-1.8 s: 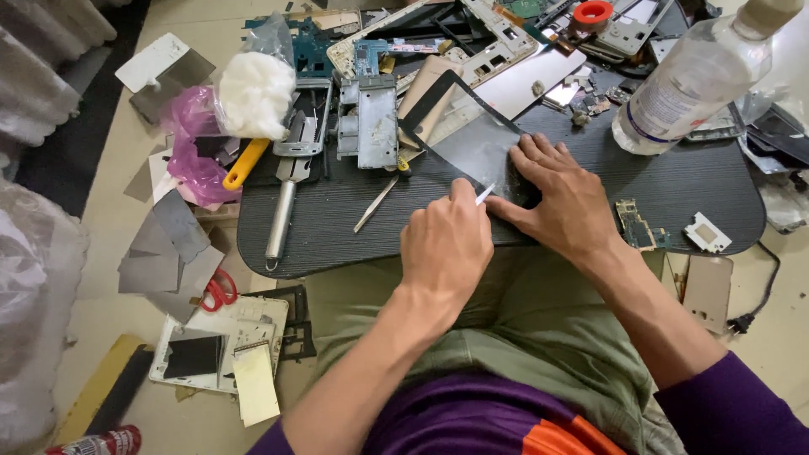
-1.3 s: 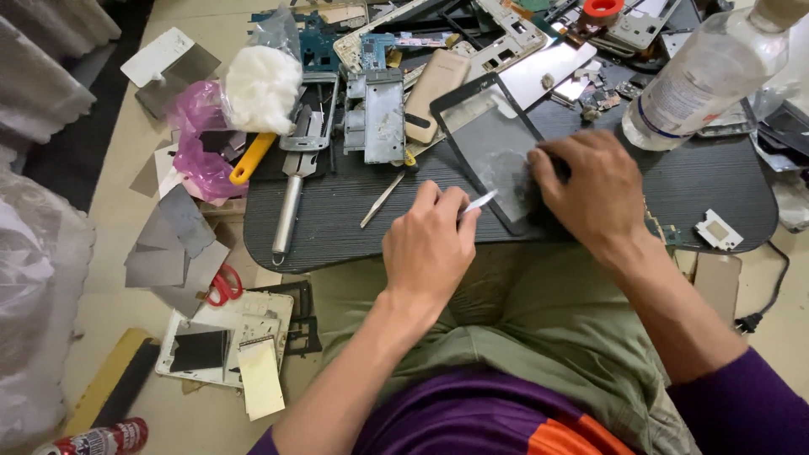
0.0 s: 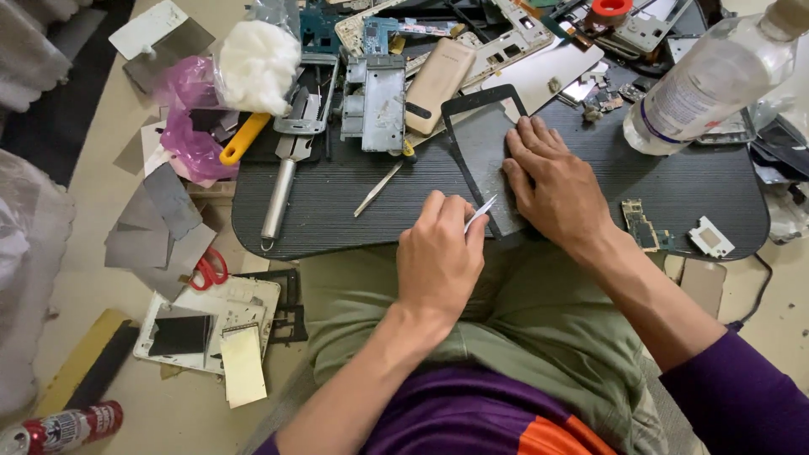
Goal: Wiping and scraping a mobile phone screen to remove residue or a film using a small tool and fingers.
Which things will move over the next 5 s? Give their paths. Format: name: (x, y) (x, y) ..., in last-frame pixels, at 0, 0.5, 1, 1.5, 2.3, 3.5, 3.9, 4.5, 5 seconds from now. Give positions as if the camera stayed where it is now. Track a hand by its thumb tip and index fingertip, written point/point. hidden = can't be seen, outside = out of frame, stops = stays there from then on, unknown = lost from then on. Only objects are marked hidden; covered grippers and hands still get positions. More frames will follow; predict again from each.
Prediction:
metal tweezers: (473, 219) (477, 213) (479, 207) (476, 207) (472, 209) (465, 210) (465, 208) (465, 203) (466, 198)
left hand: (484, 220)/(471, 219) (487, 213)/(474, 216) (486, 209)/(475, 208) (485, 209)/(471, 210) (479, 215)/(472, 210) (471, 215)/(460, 216) (470, 213)/(460, 211) (472, 205)/(461, 201) (471, 203)/(460, 198)

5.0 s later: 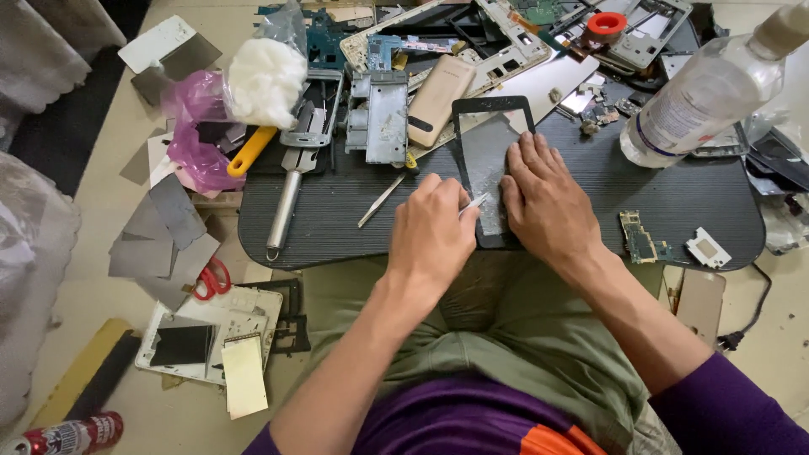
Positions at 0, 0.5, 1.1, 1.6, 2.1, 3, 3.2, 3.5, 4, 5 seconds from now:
metal tweezers: (466, 209) (462, 212) (463, 207) (468, 199) (470, 193) (469, 197) (467, 202) (464, 198) (462, 199) (458, 198)
left hand: (472, 213)/(461, 209) (472, 216)/(461, 213) (470, 209)/(462, 208) (472, 201)/(467, 201) (472, 197)/(467, 198) (469, 206)/(464, 203) (469, 213)/(462, 208) (467, 206)/(460, 207) (464, 209)/(459, 207) (458, 208)/(451, 203)

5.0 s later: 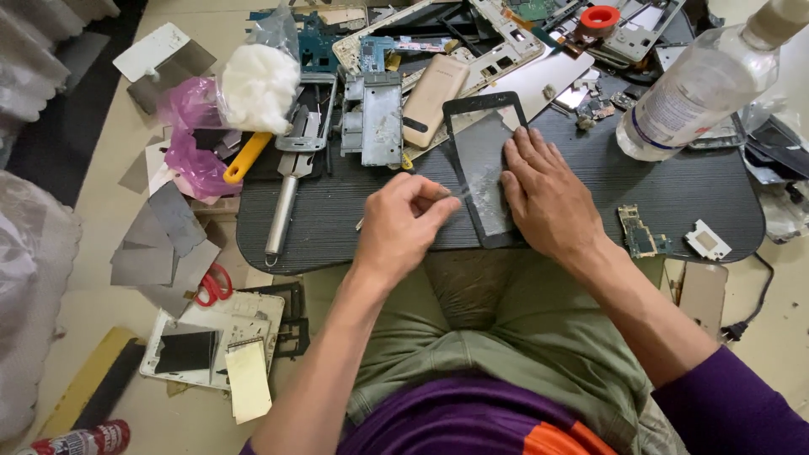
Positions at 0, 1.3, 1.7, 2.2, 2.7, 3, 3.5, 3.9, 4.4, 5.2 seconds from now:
metal tweezers: (453, 196) (461, 200) (451, 194) (429, 234) (437, 214) stops
thin flat metal scraper: (360, 224) (360, 224) (360, 224) (360, 224) (360, 224) (384, 193) (402, 204) (465, 198) (472, 206) (472, 203)
left hand: (453, 205)/(446, 200) (466, 213)/(458, 200) (453, 207)/(447, 196) (441, 234)/(432, 231) (441, 218)/(433, 209) (404, 199)/(393, 187) (409, 208)/(404, 194) (475, 207)/(475, 195) stops
right hand: (503, 172)/(504, 137) (485, 193)/(485, 191) (474, 177)/(470, 178) (400, 122)/(395, 110) (453, 125)/(455, 119) (502, 199)/(519, 156) (492, 228)/(513, 162) stops

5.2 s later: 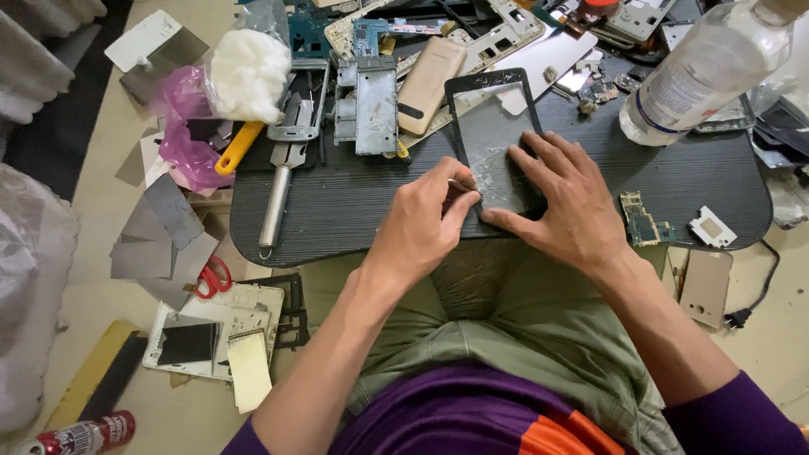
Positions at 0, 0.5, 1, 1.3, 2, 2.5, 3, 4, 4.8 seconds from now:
thin flat metal scraper: (458, 185) (451, 184) (449, 188) (453, 195) (452, 189) (445, 185) (357, 139) (457, 171) hidden
left hand: (475, 194)/(472, 187) (471, 192)/(465, 186) (468, 195)/(464, 189) (472, 200)/(473, 194) (473, 198)/(471, 192) (471, 194)/(464, 189) (394, 127)/(387, 123) (476, 180)/(475, 168) (456, 191)/(453, 173)

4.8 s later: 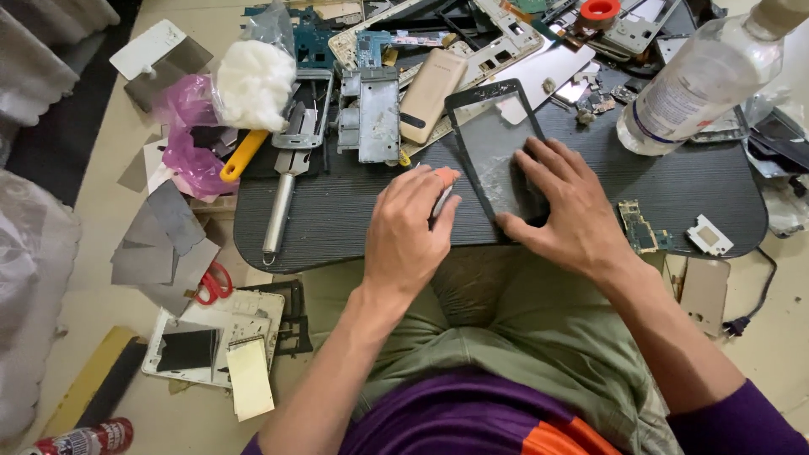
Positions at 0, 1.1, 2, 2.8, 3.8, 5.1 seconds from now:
thin flat metal scraper: hidden (478, 202) (471, 176) hidden (498, 197) (498, 199)
left hand: (458, 196)/(455, 178) (468, 219)/(467, 207) (502, 187)/(497, 189) (483, 197)/(487, 209) (496, 201)/(482, 213) (493, 204)/(482, 216)
right hand: (499, 220)/(518, 154) (497, 212)/(556, 144) (505, 203)/(537, 149) stops

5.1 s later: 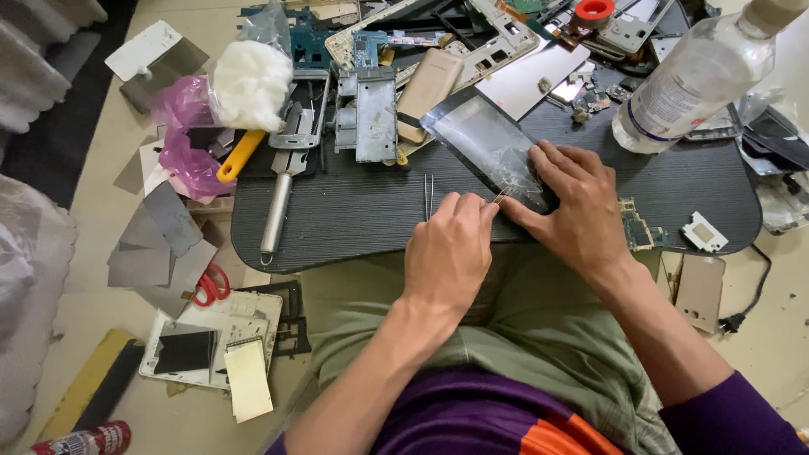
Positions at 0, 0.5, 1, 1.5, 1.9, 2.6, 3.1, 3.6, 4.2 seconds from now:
thin flat metal scraper: (496, 200) (493, 203) (496, 199) (492, 204) (495, 196) (396, 184) (503, 198) (498, 198) (497, 201)
left hand: (491, 205)/(479, 217) (497, 208)/(481, 219) (500, 204)/(483, 214) (499, 208)/(483, 216) (499, 199)/(484, 214) (380, 140)/(393, 149) (505, 202)/(491, 215) (496, 206)/(481, 212) (496, 207)/(480, 212)

